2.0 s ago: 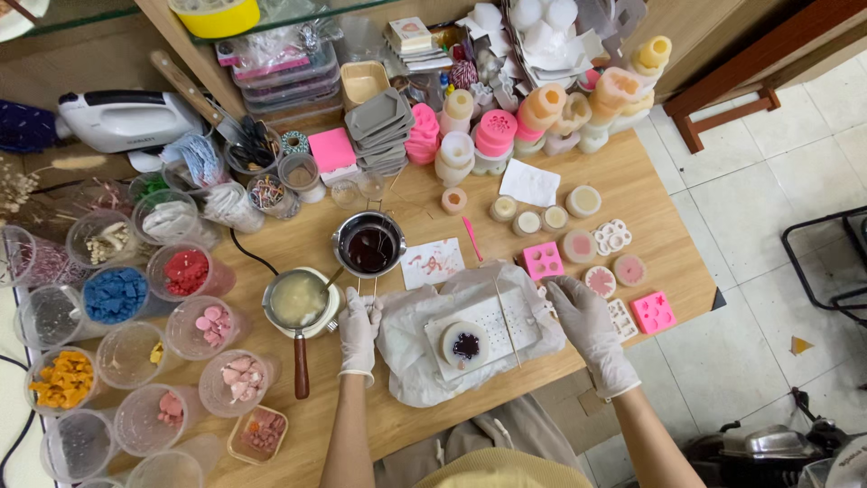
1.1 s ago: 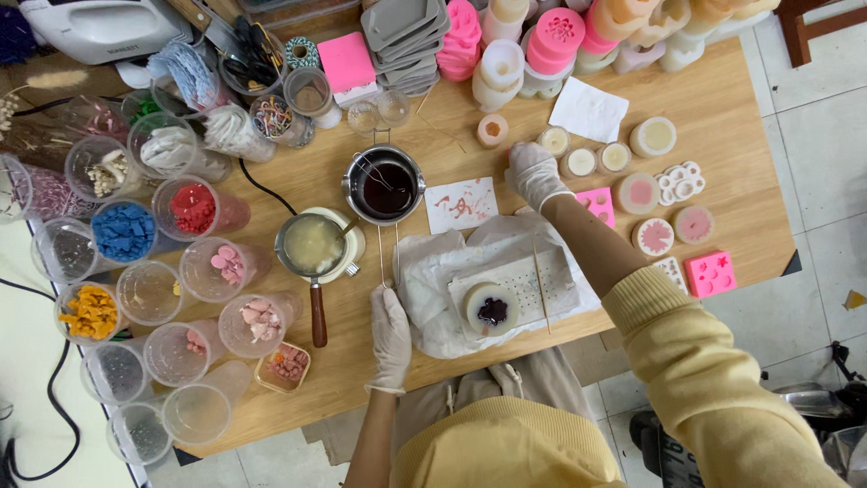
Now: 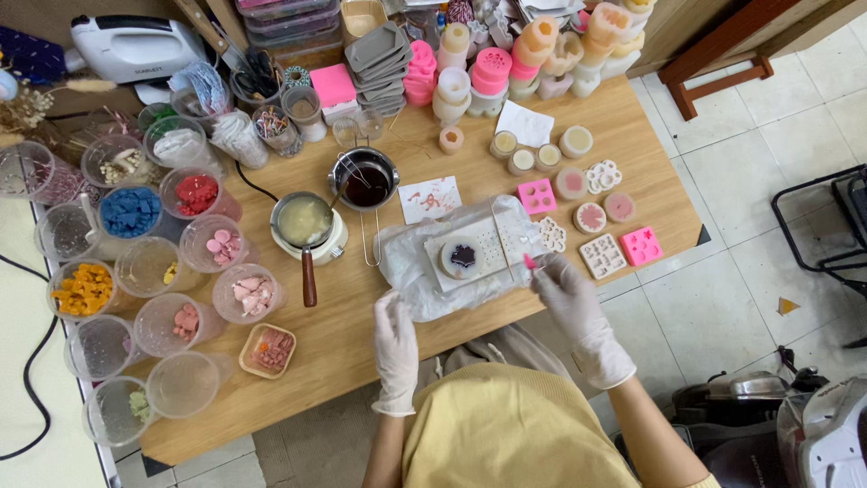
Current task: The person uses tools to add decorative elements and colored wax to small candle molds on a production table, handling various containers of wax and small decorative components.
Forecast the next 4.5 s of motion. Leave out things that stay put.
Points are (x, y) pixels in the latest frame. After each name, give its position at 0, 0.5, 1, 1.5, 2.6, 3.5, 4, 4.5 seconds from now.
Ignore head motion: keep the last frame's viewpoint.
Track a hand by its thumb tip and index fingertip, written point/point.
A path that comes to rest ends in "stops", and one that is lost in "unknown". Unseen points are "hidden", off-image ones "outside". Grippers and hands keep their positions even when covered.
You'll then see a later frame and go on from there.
pink plastic spatula: (531, 264) (483, 295) (470, 291) (476, 300) (490, 279) (525, 274) (482, 283) (479, 281)
left hand: (401, 307)/(398, 295) (436, 302)/(430, 280) (437, 302)/(431, 281) (435, 307)/(429, 286) (399, 197)/(399, 191) (396, 161)/(390, 163) (438, 283)/(427, 257) (460, 294)/(446, 258)
right hand: (535, 274)/(532, 273) (483, 299)/(490, 293) (471, 297)/(477, 293) (470, 299)/(474, 294) (505, 290)/(505, 292) (539, 283)/(536, 283) (488, 291)/(494, 294) (483, 290)/(490, 293)

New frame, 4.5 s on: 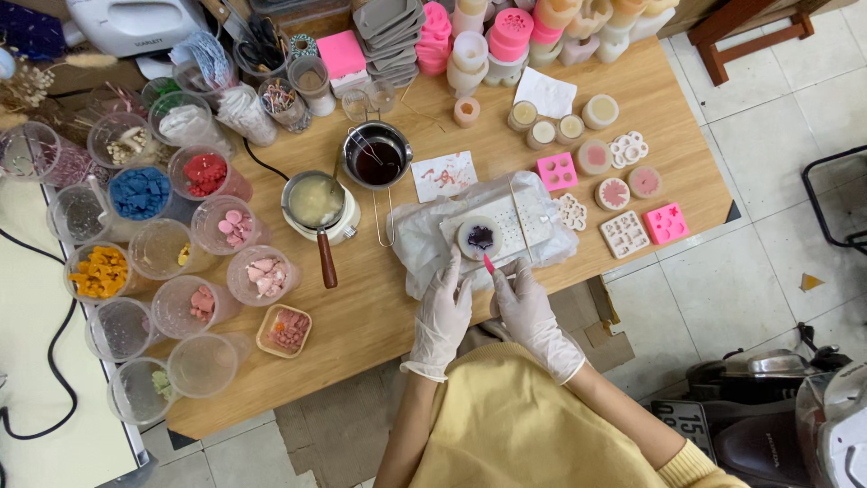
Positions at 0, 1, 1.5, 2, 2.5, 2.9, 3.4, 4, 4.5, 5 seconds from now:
left hand: (471, 280)/(457, 243) (460, 283)/(444, 242) (458, 282)/(444, 253) (479, 280)/(442, 236) (497, 265)/(453, 220) (494, 261)/(453, 221) (491, 263)/(453, 222) stops
right hand: (494, 276)/(501, 280) (489, 280)/(491, 275) (491, 282)/(496, 279) (513, 278)/(519, 275) (503, 272)/(509, 264) (503, 271)/(509, 262) (499, 271)/(505, 263) (493, 273)/(501, 266) stops

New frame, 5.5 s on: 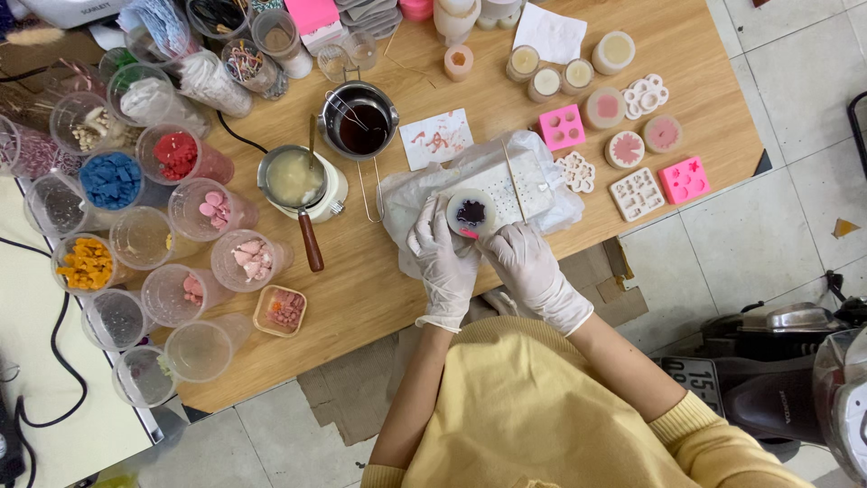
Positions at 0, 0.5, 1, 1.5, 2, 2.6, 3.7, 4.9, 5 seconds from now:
pink plastic spatula: (474, 236) (477, 233) (480, 230) (483, 233) (511, 220) (522, 199) (483, 198) (405, 111) (405, 113)
right hand: (486, 253)/(486, 240) (490, 248)/(488, 236) (492, 244)/(494, 232) (489, 241)/(499, 239) (516, 231)/(522, 224) (525, 207)/(530, 199) (503, 213)/(495, 196) (412, 111)/(405, 106) (414, 114)/(406, 108)

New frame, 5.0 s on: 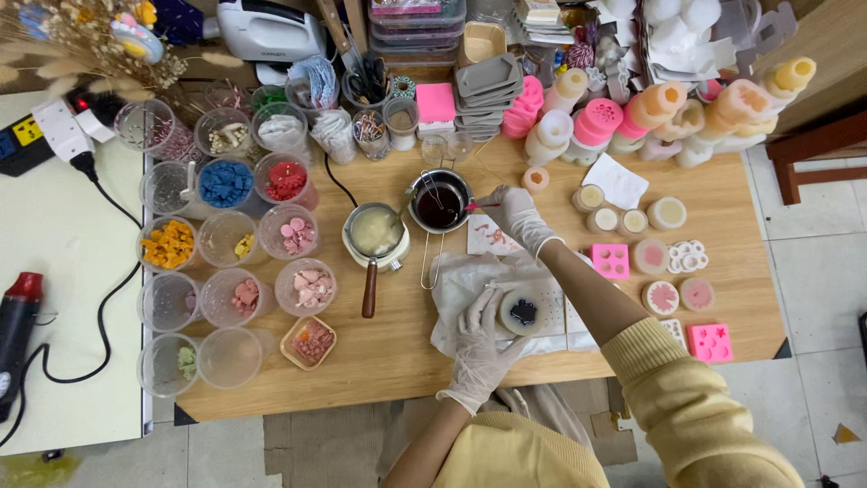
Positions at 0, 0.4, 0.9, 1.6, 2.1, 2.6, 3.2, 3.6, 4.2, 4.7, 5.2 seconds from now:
pink plastic spatula: (477, 205) (489, 206) (537, 209) (592, 307) (568, 305) (558, 303) (550, 288) (555, 284) (556, 282) (554, 292) (552, 302)
round silicone mold with dark purple wax: (522, 312) (523, 310) (516, 309) (504, 335) (503, 343) (514, 326) (513, 310) (518, 308) (519, 306) (521, 299) (569, 277)
left hand: (529, 337)/(499, 289) (529, 338)/(499, 288) (533, 337)/(500, 289) (533, 337)/(508, 291) (528, 343)/(504, 294) (523, 347)/(490, 296) (497, 366)/(468, 325) (487, 370)/(464, 330) (480, 371)/(460, 327) stops
right hand: (484, 208)/(479, 201) (499, 209)/(494, 201) (554, 216)/(550, 210) (611, 304)/(616, 297) (584, 310)/(591, 305) (556, 349)/(570, 287) (528, 344)/(498, 309) (509, 326)/(503, 299) (526, 336)/(504, 305) (527, 334)/(522, 312) (575, 308)/(555, 273)

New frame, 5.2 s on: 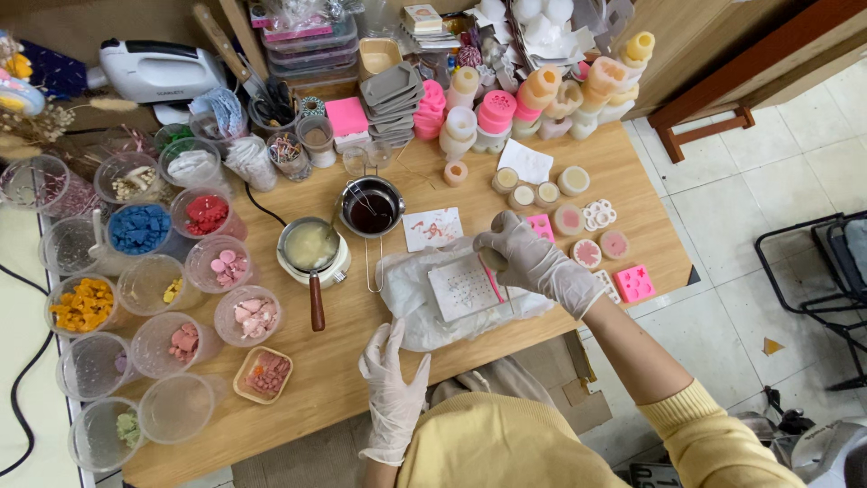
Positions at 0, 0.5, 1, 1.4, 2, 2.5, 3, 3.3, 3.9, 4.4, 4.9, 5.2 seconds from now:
round silicone mold with dark purple wax: (496, 253) (565, 232) (630, 234) (646, 233) (645, 231) (648, 243) stops
left hand: (428, 359)/(397, 320) (433, 354)/(404, 318) (432, 351)/(401, 321) (422, 353)/(392, 323) (428, 354)/(403, 324) (429, 357)/(402, 327) (443, 342)/(411, 318) (424, 346)/(395, 322) (362, 333)/(353, 320) (288, 234)/(281, 220) (322, 190)/(312, 184) (341, 186)/(333, 185)
right hand: (502, 276)/(477, 248) (570, 252)/(553, 220) (640, 247)/(629, 218) (653, 243)/(644, 218) (648, 243)/(645, 216) (674, 259)/(690, 208) (657, 349)/(682, 299) (617, 301)/(634, 254) (459, 208)/(457, 188) (455, 204)/(465, 200) (524, 237)/(532, 235) (504, 228)/(510, 222)

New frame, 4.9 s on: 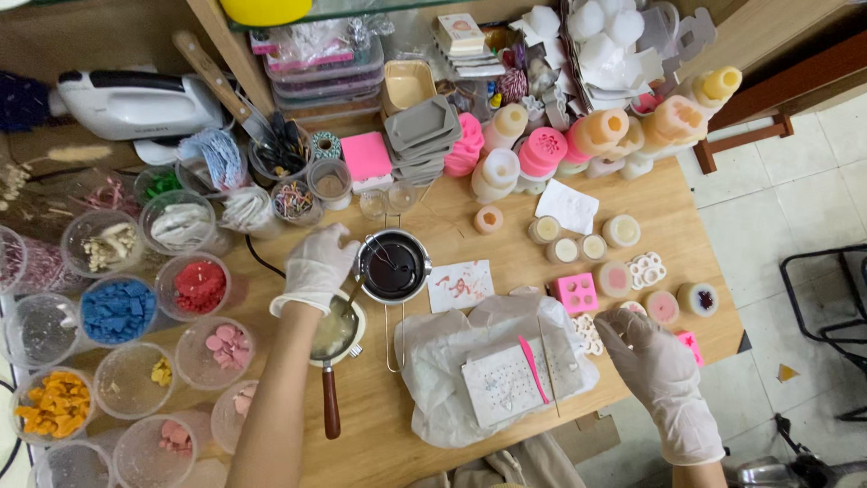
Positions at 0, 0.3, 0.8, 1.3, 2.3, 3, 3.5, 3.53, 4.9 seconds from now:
black tweezers: hidden hidden hidden hidden hidden (577, 323) (560, 321) (556, 323) (492, 290)
left hand: (357, 243)/(344, 232) (378, 235)/(367, 230) (349, 319)/(336, 282) (404, 422)/(399, 394) (565, 441)/(557, 416) (369, 230)/(354, 214) (373, 230)/(364, 227) (372, 231)/(363, 226) (378, 238)/(378, 238)
right hand: (600, 328)/(606, 322) (578, 317)/(582, 305) (644, 333)/(645, 321) (552, 279)/(571, 268) (545, 413)/(525, 393) (580, 343)/(571, 321) (555, 331)/(551, 315) (551, 332)/(548, 316) (495, 297)/(493, 281)

